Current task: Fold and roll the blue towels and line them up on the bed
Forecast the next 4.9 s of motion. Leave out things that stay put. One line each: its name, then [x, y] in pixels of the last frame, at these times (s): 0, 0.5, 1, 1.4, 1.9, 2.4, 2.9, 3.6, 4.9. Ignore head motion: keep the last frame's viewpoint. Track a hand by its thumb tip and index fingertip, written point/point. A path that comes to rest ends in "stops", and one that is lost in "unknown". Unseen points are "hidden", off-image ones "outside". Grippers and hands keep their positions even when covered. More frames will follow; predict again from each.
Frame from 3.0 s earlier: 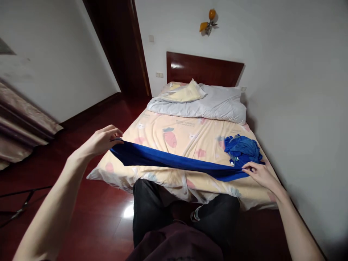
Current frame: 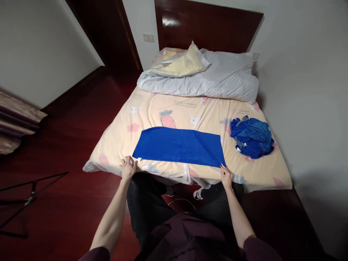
left hand: [137, 161]/[132, 156] [132, 161]/[130, 155] [141, 162]/[146, 159] [139, 164]/[145, 162] [168, 154]/[168, 146] [148, 151]/[142, 145] [169, 143]/[168, 137] [159, 142]/[157, 137] [157, 142]/[155, 136]
right hand: [222, 169]/[219, 166] [224, 171]/[220, 168] [221, 167]/[216, 164] [218, 172]/[214, 171] [176, 154]/[177, 146] [209, 153]/[214, 148] [209, 153]/[214, 148] [207, 152]/[211, 147] [217, 160]/[219, 152]

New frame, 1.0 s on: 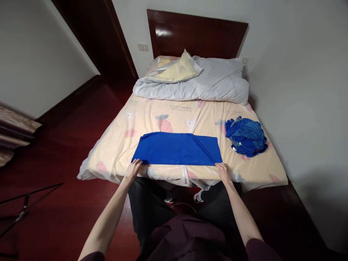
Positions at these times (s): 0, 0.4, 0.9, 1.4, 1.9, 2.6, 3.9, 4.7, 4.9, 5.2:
left hand: [139, 166]/[144, 163] [136, 169]/[142, 167] [165, 157]/[165, 149] [145, 155]/[140, 150] [166, 146]/[165, 140] [156, 146]/[154, 141] [154, 146]/[152, 140] [141, 162]/[136, 157] [140, 169]/[132, 166] [172, 176]/[170, 170]
right hand: [218, 167]/[213, 165] [215, 172]/[212, 172] [173, 156]/[175, 149] [206, 153]/[210, 148] [206, 153]/[210, 148] [204, 153]/[207, 148] [213, 160]/[215, 153] [213, 160]/[216, 154] unknown

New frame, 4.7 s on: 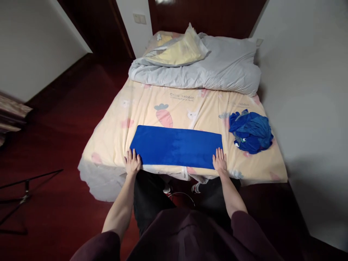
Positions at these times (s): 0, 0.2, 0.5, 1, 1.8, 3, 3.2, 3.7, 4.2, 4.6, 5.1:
blue towel with white tag: [176, 146] [176, 147] [178, 148] [177, 148] [176, 147] [177, 146] [177, 146] [179, 142] [183, 126] [185, 119] [185, 123]
left hand: [139, 155]/[134, 149] [138, 162]/[130, 158] [172, 172]/[169, 164] [182, 168]/[181, 167] [181, 166]/[182, 163] [180, 166]/[181, 164] [180, 167]/[181, 165] [171, 159]/[172, 163] [146, 113]/[150, 117] [141, 80]/[140, 87] [141, 84]/[142, 84]

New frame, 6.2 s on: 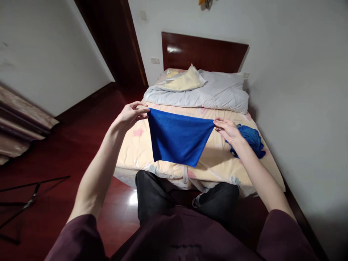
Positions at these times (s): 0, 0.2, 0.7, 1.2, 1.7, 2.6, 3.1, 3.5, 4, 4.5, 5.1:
blue towel with white tag: [178, 138] [177, 135] [170, 118] [169, 143] [169, 144] [169, 148] [171, 151] [170, 151] [170, 147] stops
left hand: [151, 110]/[147, 107] [153, 111]/[149, 109] [144, 116]/[143, 114] [152, 157]/[151, 156] [151, 157]/[151, 157] [158, 140]/[156, 142] [157, 132]/[158, 133] [158, 132]/[158, 132] [160, 129]/[160, 127] [164, 136]/[161, 131] [156, 160]/[154, 153]
right hand: [213, 122]/[216, 119] [203, 119]/[208, 117] [193, 126]/[200, 119] [183, 158]/[186, 155] [184, 157]/[188, 157] [183, 149]/[186, 147] [184, 133]/[184, 135] [185, 133]/[185, 133] [182, 132]/[182, 129] [176, 136]/[178, 132] [182, 159]/[182, 152]

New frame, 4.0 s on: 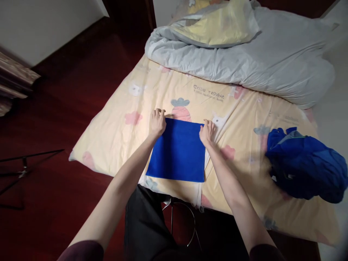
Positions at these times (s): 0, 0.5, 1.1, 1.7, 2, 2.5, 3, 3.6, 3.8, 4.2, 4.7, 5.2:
blue towel with white tag: [179, 149] [180, 151] [178, 153] [178, 155] [177, 157] [176, 160] [177, 157] [177, 161] stops
left hand: [167, 119]/[168, 114] [173, 131]/[169, 122] [157, 172]/[154, 159] [146, 181]/[148, 171] [145, 181]/[149, 171] [146, 180]/[150, 176] [145, 176]/[148, 172] [147, 176]/[148, 172] [144, 174]/[147, 171] stops
right hand: [200, 127]/[201, 122] [191, 135]/[195, 127] [195, 177]/[197, 165] [203, 187]/[203, 178] [202, 188]/[201, 181] [202, 187]/[197, 180] [202, 184]/[200, 179] [203, 184]/[201, 182] [203, 184]/[201, 182] [202, 183]/[201, 180] stops

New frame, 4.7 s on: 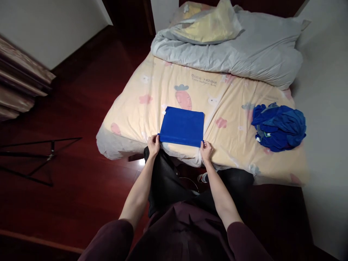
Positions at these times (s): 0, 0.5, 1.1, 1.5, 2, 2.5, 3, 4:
left hand: [158, 136]/[159, 136] [158, 136]/[159, 136] [161, 138]/[165, 137] [162, 143]/[164, 135] [160, 138]/[162, 135] stops

